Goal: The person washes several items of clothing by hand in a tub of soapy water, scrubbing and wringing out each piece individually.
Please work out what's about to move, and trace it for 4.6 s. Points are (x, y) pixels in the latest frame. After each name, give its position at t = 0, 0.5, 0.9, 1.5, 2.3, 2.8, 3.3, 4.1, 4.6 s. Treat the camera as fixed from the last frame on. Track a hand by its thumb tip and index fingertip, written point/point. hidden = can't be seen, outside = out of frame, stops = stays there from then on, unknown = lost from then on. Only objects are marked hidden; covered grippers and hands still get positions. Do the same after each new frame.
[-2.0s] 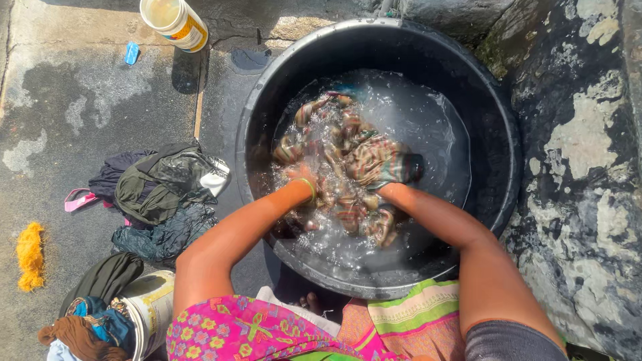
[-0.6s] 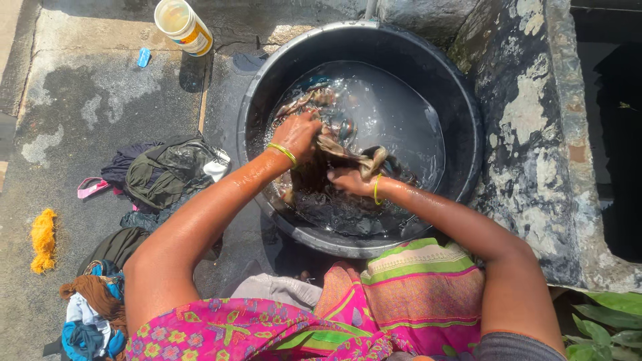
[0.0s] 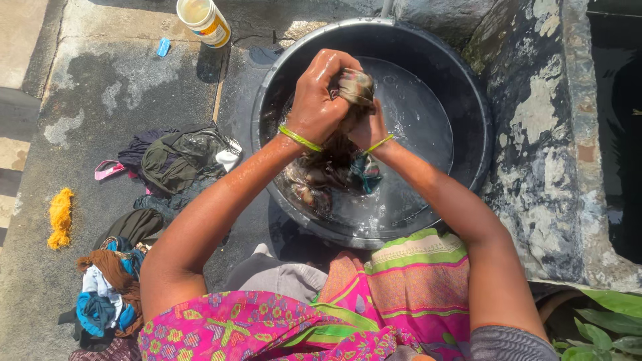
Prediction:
brown striped cloth: (336, 135) (380, 76) (435, 79) (331, 132) (457, 89) (455, 79) (468, 78) (396, 104) (401, 120)
left hand: (344, 98)/(352, 65) (353, 176)/(336, 108) (370, 154)/(362, 134) (323, 79)/(310, 76) (329, 179)/(328, 111) (396, 176)/(404, 136) (348, 136)/(349, 120) (399, 137)/(390, 101) (367, 166)/(373, 123)
right hand: (332, 120)/(337, 87) (470, 2)/outside outside (377, 155)/(394, 105) (405, 89)/(411, 58) outside unknown

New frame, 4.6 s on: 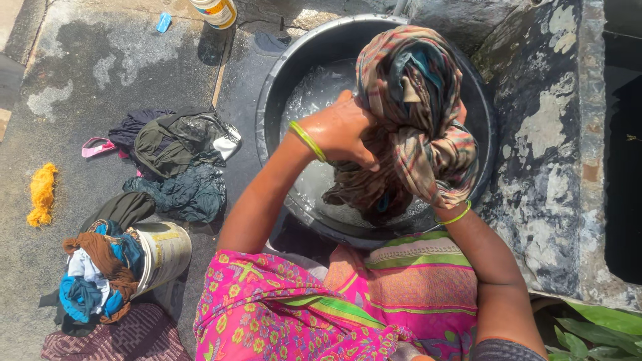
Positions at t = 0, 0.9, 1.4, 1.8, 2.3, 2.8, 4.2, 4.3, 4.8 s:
brown striped cloth: (409, 120) outside hidden hidden hidden hidden hidden hidden hidden
dark teal garment: (183, 193) (183, 193) (183, 193) (183, 193) (183, 193) (207, 192) (383, 66) (370, 87) (341, 128)
left hand: (370, 164)/(379, 121) (279, 118)/(266, 92) (279, 117)/(266, 89) (282, 115)/(269, 88) (228, 143)/(203, 131) (212, 190)/(193, 185) (242, 20)/(240, 27) (266, 45)/(260, 41) (206, 270)/(208, 269)
right hand: (365, 165)/(360, 149) outside (311, 8)/outside (336, 114)/(333, 107) (336, 147)/(333, 139) (335, 151)/(331, 142) (528, 7)/outside (474, 46)/(472, 21) (345, 156)/(340, 125)

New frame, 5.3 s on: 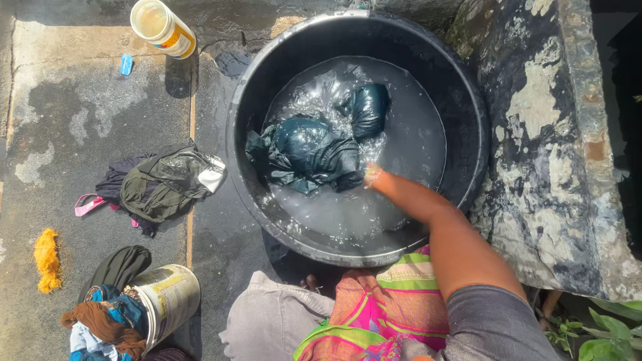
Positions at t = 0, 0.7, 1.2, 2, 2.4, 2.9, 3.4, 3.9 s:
dark teal garment: (319, 145) (334, 123) (346, 165) (382, 116) (403, 91) (404, 133) (380, 78) (343, 152)
left hand: (256, 311)/(254, 306) (349, 181)/(338, 136) (330, 195)/(322, 172) (326, 126)/(315, 116) (328, 140)/(316, 137) (369, 136)/(379, 132) (275, 74)/(278, 35) (319, 162)/(307, 128)
right hand: (326, 179)/(324, 162) (347, 134)/(337, 97) (351, 158)/(353, 139) (394, 48)/(419, 50) (482, 4)/(522, 19) (495, 79)/(537, 63) outside (356, 141)/(339, 107)

